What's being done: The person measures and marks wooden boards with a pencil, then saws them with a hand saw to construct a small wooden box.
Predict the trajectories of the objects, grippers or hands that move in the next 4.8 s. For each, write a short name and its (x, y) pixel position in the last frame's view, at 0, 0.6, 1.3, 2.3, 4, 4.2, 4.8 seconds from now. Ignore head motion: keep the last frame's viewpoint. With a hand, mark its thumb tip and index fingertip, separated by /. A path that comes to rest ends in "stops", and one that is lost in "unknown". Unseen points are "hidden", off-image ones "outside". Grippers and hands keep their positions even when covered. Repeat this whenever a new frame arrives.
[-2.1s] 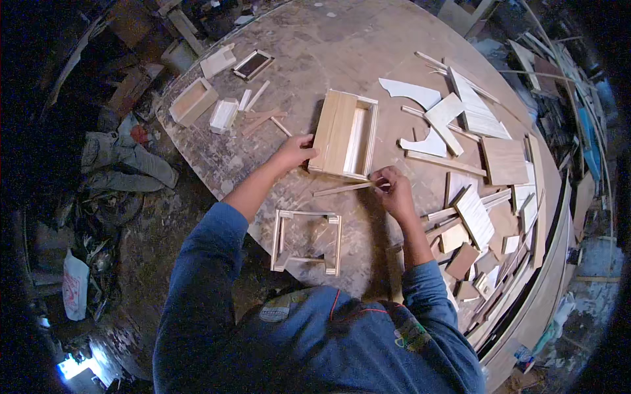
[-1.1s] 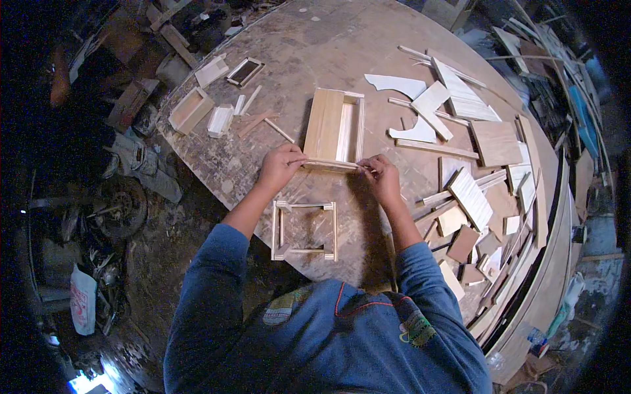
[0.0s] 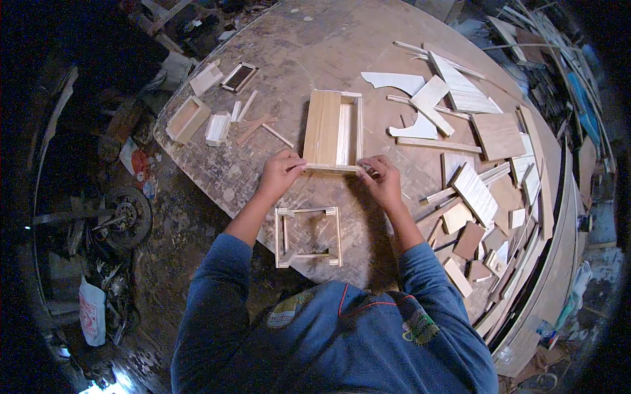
thin wooden strip: (332, 167) (331, 167) (333, 168) (332, 168) (332, 164) (336, 161) (348, 133)
left hand: (302, 169)/(303, 163) (300, 168)/(302, 163) (300, 167)/(301, 163) (300, 167)/(300, 164) (346, 167)/(351, 160) (349, 165)/(351, 158) (364, 148)/(366, 142)
right hand: (361, 172)/(362, 165) (362, 172)/(364, 167) (364, 173)/(365, 169) (364, 173)/(365, 165) (360, 166)/(364, 161) (359, 166)/(366, 158) (440, 265)/(451, 255)

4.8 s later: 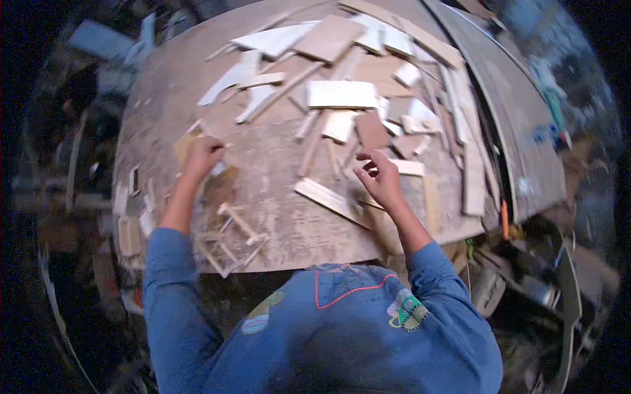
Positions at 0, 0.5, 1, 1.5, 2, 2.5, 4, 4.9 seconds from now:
thin wooden strip: (207, 151) (386, 203) (398, 226) stops
hand saw with orange handle: (496, 158) (496, 158) (496, 158) (496, 158) (493, 154) (507, 174) (425, 255) (425, 274)
left hand: (225, 150)/(225, 144) (398, 208)/(400, 203) (416, 227)/(412, 225) (415, 227)/(415, 223) (412, 227)/(411, 223) stops
right hand: (358, 172)/(361, 156) (486, 199)/(491, 190) (494, 209)/(502, 194) (475, 214)/(480, 197) (493, 179)/(496, 168) (497, 192)/(503, 181) (420, 278)/(426, 276) (417, 290)/(424, 287)

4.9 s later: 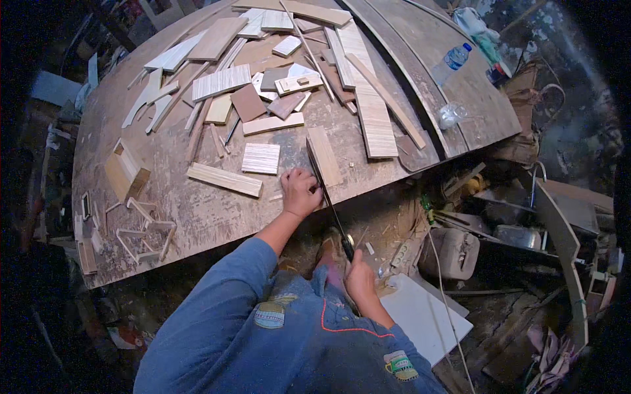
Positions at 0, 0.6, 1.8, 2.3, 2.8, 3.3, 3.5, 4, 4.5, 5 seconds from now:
thin wooden strip: (295, 194) (294, 194) (294, 194) (291, 190) (288, 187) (267, 186) (271, 203) (278, 193) (253, 138) (252, 118)
hand saw with orange handle: (344, 236) (339, 228) (346, 212) (390, 157) (377, 71) (385, 65) stops
white sanding block: (300, 71) (300, 71) (300, 71) (300, 71) (300, 71) (300, 71) (300, 71) (295, 67) (292, 73) (280, 70)
small pale plank with a square knob: (299, 84) (299, 84) (299, 84) (299, 84) (299, 84) (292, 72) (290, 61) (286, 53) stops
left hand: (318, 190)/(312, 187) (317, 190)/(313, 188) (317, 188)/(314, 183) (314, 189)/(313, 185) (314, 192)/(313, 185) (276, 175)/(271, 163) (259, 184)/(261, 176) (269, 175)/(278, 173) (244, 123)/(245, 116) (242, 110)/(248, 105)
right hand: (346, 257)/(353, 253) (341, 253)/(348, 249) (343, 234)/(350, 230) (386, 179)/(394, 167) (380, 90)/(383, 77) (297, 86)/(294, 74) (303, 76)/(302, 66) (295, 90)/(300, 74) (293, 91)/(290, 66) (286, 76)/(276, 59)

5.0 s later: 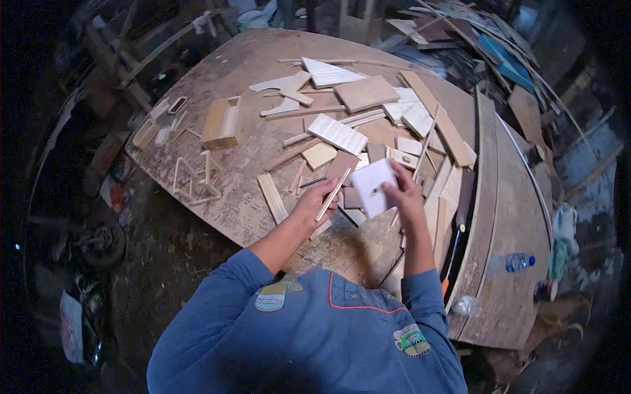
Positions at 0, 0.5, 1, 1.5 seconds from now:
thin wooden strip: (333, 194) (334, 207) (334, 221) (331, 212)
white sanding block: (376, 187) (316, 207) (337, 196) (332, 196)
left hand: (332, 182)/(339, 182) (345, 190)/(359, 194) (350, 197)/(361, 201) (353, 187)/(364, 196)
right hand: (382, 186)/(388, 164) (326, 226)/(350, 188) (347, 212)/(370, 185) (341, 212)/(365, 184)

